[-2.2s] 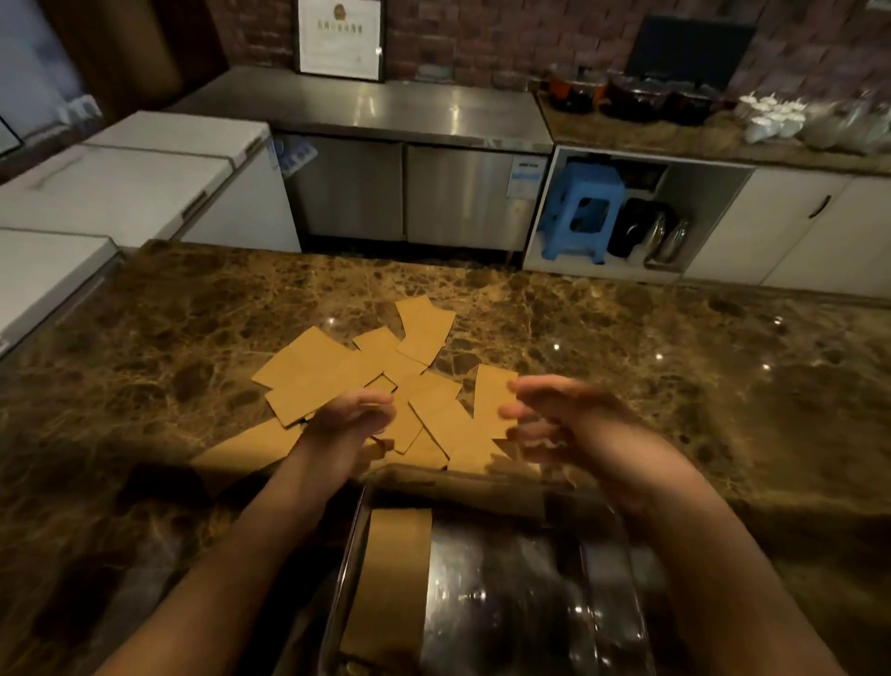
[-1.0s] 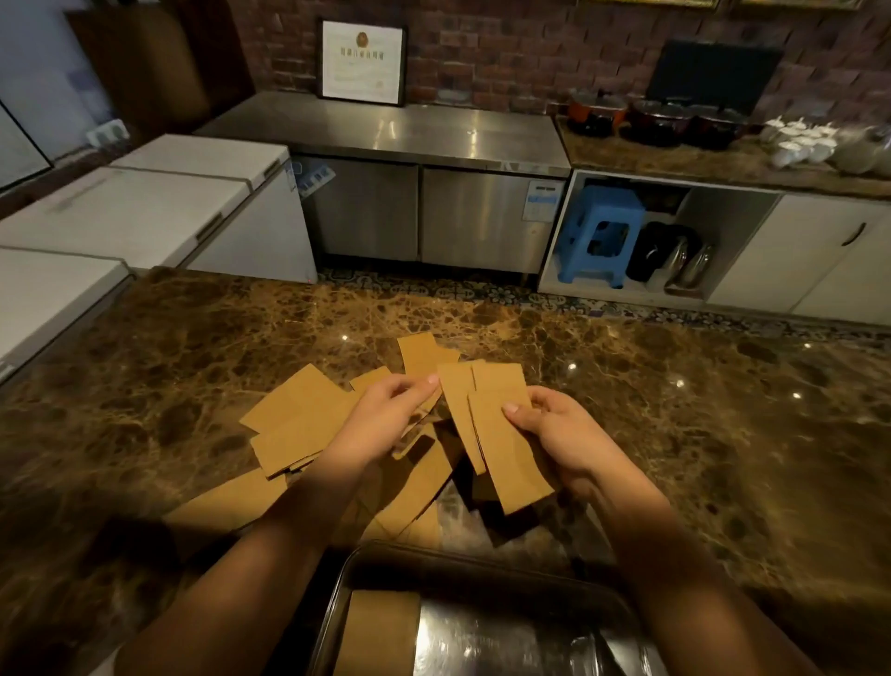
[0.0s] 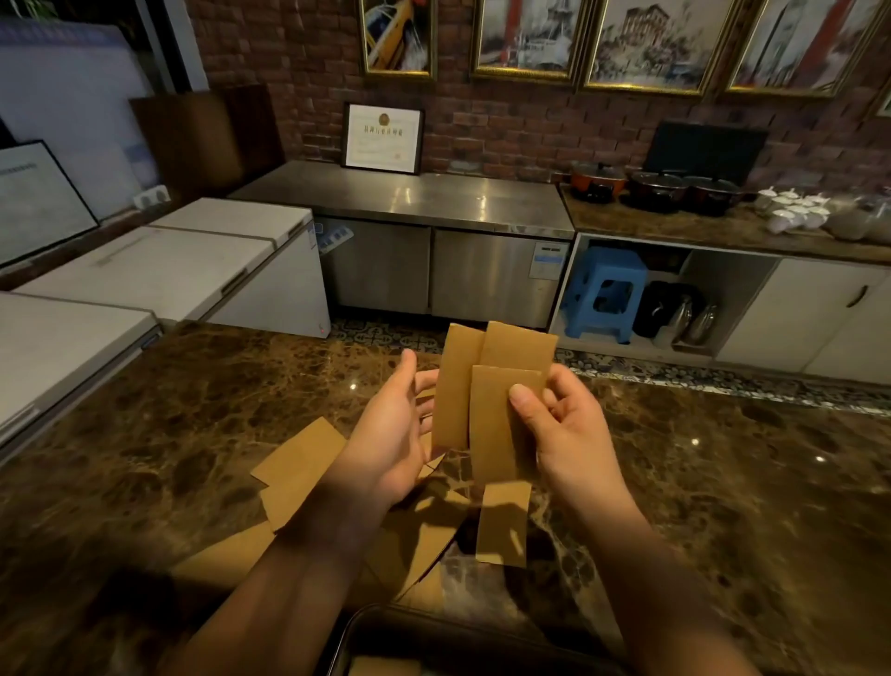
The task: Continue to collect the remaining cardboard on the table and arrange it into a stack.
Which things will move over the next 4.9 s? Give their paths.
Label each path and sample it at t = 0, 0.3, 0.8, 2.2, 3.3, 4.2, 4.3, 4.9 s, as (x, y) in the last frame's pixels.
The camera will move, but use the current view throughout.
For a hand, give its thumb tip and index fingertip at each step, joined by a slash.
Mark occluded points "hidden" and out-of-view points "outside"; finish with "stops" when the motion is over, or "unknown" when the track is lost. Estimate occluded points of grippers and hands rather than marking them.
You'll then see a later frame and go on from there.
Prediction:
stack of brown cardboard sleeves: (459, 390) (467, 378) (432, 407) (403, 380) (448, 436) (445, 430) (452, 431) (373, 455)
bunch of brown cardboard sleeves: (508, 401) (485, 382) (514, 417) (480, 450) (527, 417) (480, 424) hidden hidden
left hand: (410, 349)/(452, 368) (392, 341)/(444, 335) (432, 382)/(460, 371) (417, 375)/(402, 316) (446, 416)/(471, 361) (434, 385)/(454, 360) (434, 384)/(459, 372) (384, 445)/(386, 401)
right hand: (516, 385)/(512, 362) (501, 402)/(487, 372) (510, 439)/(488, 427) (490, 417)/(482, 404) (541, 365)/(523, 368) (508, 433)/(487, 390) (482, 444)/(478, 387) (494, 478)/(532, 501)

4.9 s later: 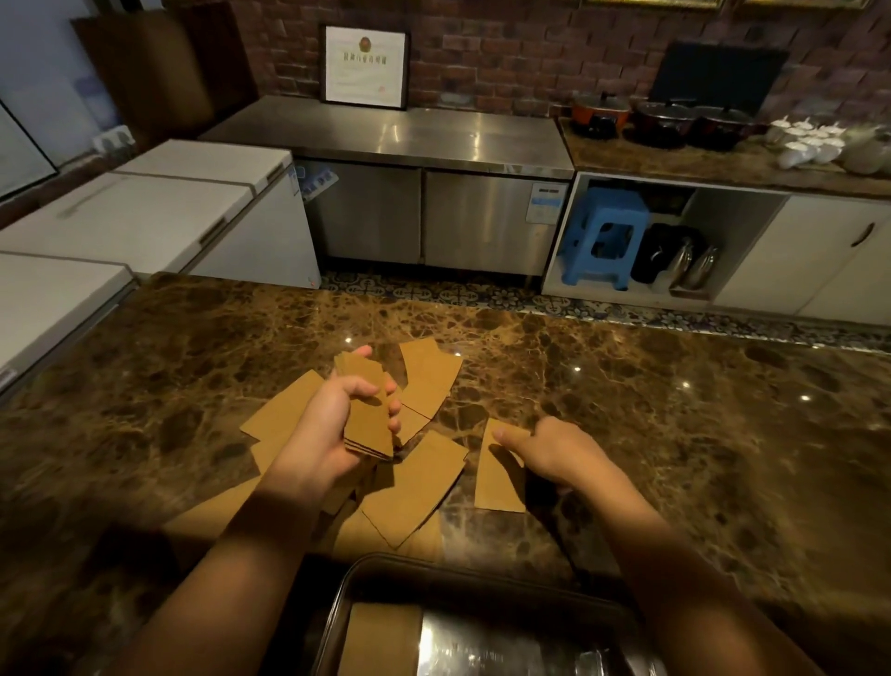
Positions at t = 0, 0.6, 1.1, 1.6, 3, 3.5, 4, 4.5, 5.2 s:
stack of brown cardboard sleeves: (366, 407) (393, 449) (379, 408) (426, 379) (428, 361) (410, 380) (422, 412) (357, 471) (341, 447)
pair of brown cardboard sleeves: (501, 467) (470, 443) (460, 391) (475, 315) (450, 341) (464, 397) hidden hidden hidden
fanned bunch of brown cardboard sleeves: hidden hidden hidden hidden hidden (433, 520) (433, 520) (422, 494) (424, 476)
left hand: (377, 396)/(377, 351) (401, 441)/(407, 403) (393, 372)/(399, 352) (466, 375)/(463, 312) (441, 341)/(433, 292) (396, 305)/(453, 317) (409, 322)/(462, 326) (350, 407)/(370, 412) (336, 393)/(368, 400)
right hand: (493, 426)/(531, 447) (450, 439)/(469, 441) (464, 394)/(469, 367) (463, 331)/(467, 309) (454, 369)/(469, 350) (494, 361)/(471, 350) (433, 368)/(442, 333) (408, 463)/(436, 457) (428, 481)/(444, 423)

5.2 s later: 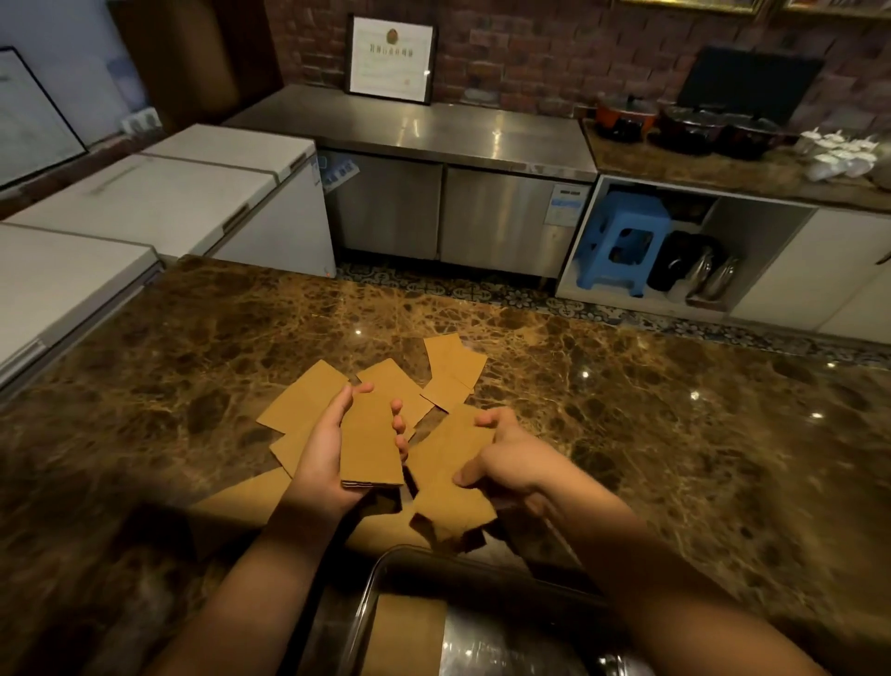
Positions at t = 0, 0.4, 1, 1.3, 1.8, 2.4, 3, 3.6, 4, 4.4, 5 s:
stack of brown cardboard sleeves: (370, 438) (409, 386) (416, 367) (427, 377) (447, 400) (434, 380) (453, 378) (470, 385) (450, 407) (367, 429) (346, 410)
fanned bunch of brown cardboard sleeves: (452, 471) (487, 398) (539, 363) (534, 330) (519, 419) (535, 363) (533, 383) hidden hidden hidden hidden
left hand: (367, 383)/(398, 392) (425, 324)/(441, 309) (433, 344)/(431, 277) (418, 290)/(447, 298) (472, 371)/(483, 330) (440, 322)/(446, 310) (473, 346)/(470, 307) (453, 321)/(470, 305) (464, 361)/(478, 330) (363, 372)/(374, 368) (335, 359)/(338, 353)
right hand: (455, 477)/(472, 420) (496, 436)/(486, 369) (540, 376)/(521, 332) (528, 348)/(545, 307) (491, 431)/(500, 405) (534, 360)/(532, 329) (522, 376)/(520, 342) (498, 385)/(505, 340) (443, 406)/(469, 369) (467, 370)/(495, 403) (455, 369)/(489, 346)

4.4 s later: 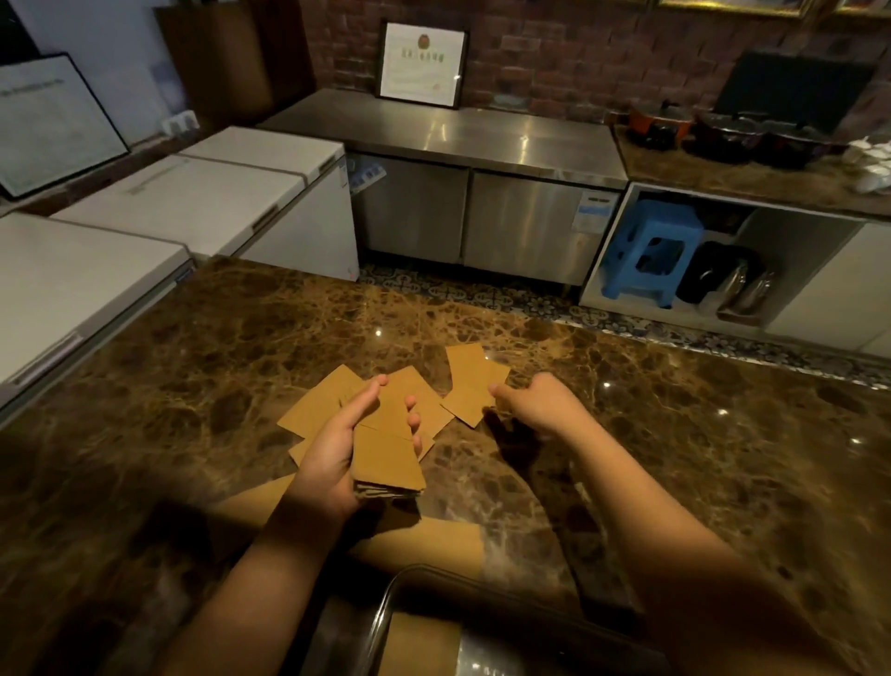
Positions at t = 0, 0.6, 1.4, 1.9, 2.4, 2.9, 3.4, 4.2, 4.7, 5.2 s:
stack of brown cardboard sleeves: (386, 440) (366, 421) (466, 400) (463, 402) (475, 406) (515, 406) (601, 407) (587, 449) stops
few brown cardboard sleeves: (473, 383) (489, 382) (552, 359) (591, 383) (580, 417) hidden hidden hidden hidden hidden
left hand: (384, 383)/(395, 378) (356, 367)/(360, 361) (476, 329)/(499, 324) (475, 374)/(489, 315) (468, 327)/(502, 328) (542, 376)/(539, 327) (605, 391)/(570, 328) (566, 393)/(582, 397) (558, 388)/(567, 375) (553, 400)/(571, 395)
right hand: (489, 384)/(517, 419) (476, 380)/(512, 358) (577, 395)/(599, 369) (578, 396)/(573, 378) (584, 377)/(566, 358) (528, 387)/(567, 364) (602, 446)/(631, 405) (639, 426)/(632, 408) (651, 422)/(636, 404) (578, 466)/(599, 431)

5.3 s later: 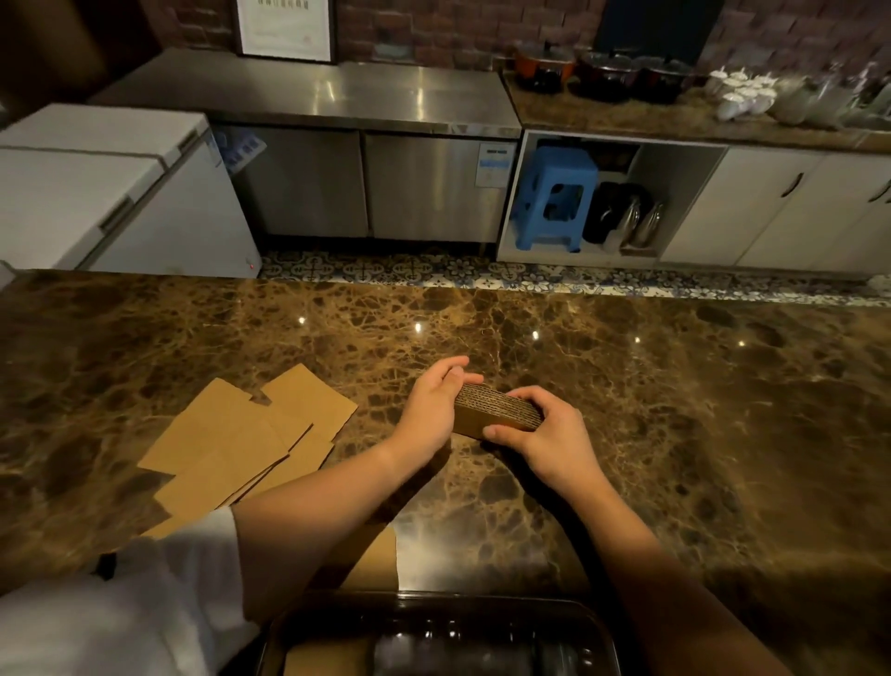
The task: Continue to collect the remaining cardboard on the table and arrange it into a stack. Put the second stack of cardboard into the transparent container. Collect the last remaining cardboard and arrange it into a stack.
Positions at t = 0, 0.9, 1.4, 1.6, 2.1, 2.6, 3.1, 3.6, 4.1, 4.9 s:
stack of brown cardboard sleeves: (494, 413) (475, 462) outside outside outside outside outside stops
small stack of brown cardboard sleeves: (160, 530) (160, 530) (160, 530) (160, 530) (160, 530) (160, 530) (160, 530) (179, 547) (199, 508) (333, 395)
two brown cardboard sleeves: (370, 562) (370, 562) (370, 562) (370, 562) (370, 562) (370, 562) (370, 562) (308, 557) (330, 467) (419, 409)
left hand: (456, 367)/(470, 362) (474, 488)/(476, 411) outside/(459, 674) outside outside/(243, 635) outside (145, 630)/(146, 571) (198, 570)/(144, 526) (200, 482)/(217, 458) (307, 350)/(317, 333)
right hand: (484, 436)/(498, 403) (462, 530)/(455, 426) outside outside outside outside (305, 659)/(313, 612) (327, 596)/(347, 514) (315, 481)/(315, 428) (400, 414)/(408, 372)

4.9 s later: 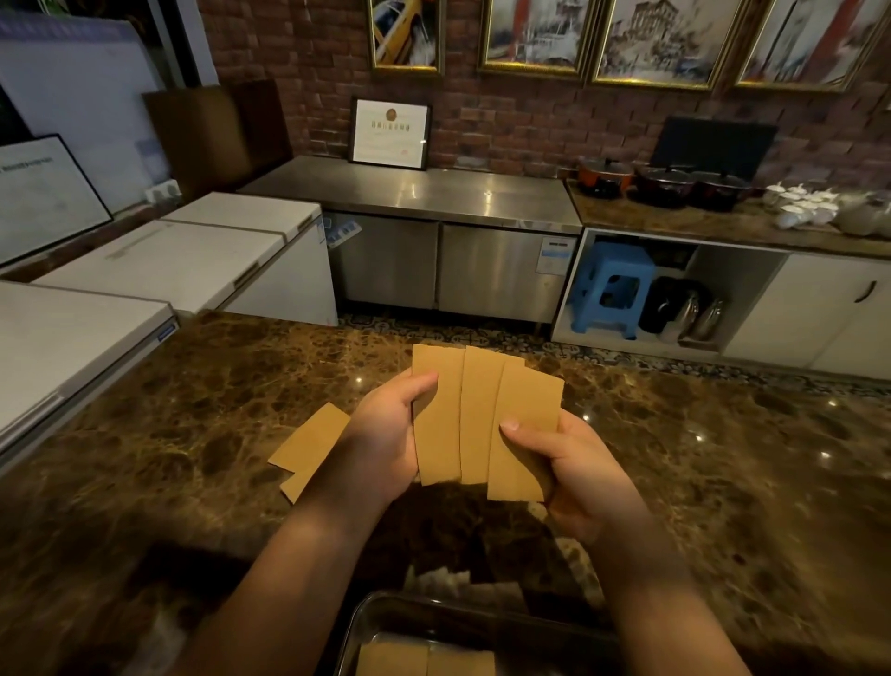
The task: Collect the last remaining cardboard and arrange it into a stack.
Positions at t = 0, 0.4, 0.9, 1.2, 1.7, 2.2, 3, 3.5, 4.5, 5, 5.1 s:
small stack of brown cardboard sleeves: (439, 414) (438, 416) (448, 394) (464, 449) (442, 407) (435, 416) (438, 441) (419, 403) (444, 425) (444, 444) (427, 452)
two brown cardboard sleeves: (511, 425) (510, 426) (534, 403) (518, 390) (537, 416) (507, 438) (521, 436) (499, 436) (496, 429) hidden hidden
left hand: (436, 372)/(437, 364) (439, 371)/(450, 343) (430, 397)/(409, 361) (475, 437)/(482, 413) (459, 393)/(443, 370) (443, 360)/(463, 372) (461, 442)/(475, 371) (423, 379)/(428, 363) (432, 373)/(449, 344) (441, 396)/(458, 371) (438, 416)/(448, 384)
right hand: (499, 424)/(503, 398) (498, 426)/(496, 402) (523, 406)/(527, 387) (509, 384)/(510, 364) (515, 408)/(518, 385) (502, 443)/(482, 418) (503, 421)/(492, 394) (493, 414)/(488, 400) (503, 430)/(495, 389) (449, 454)/(465, 428) (429, 466)/(445, 442)

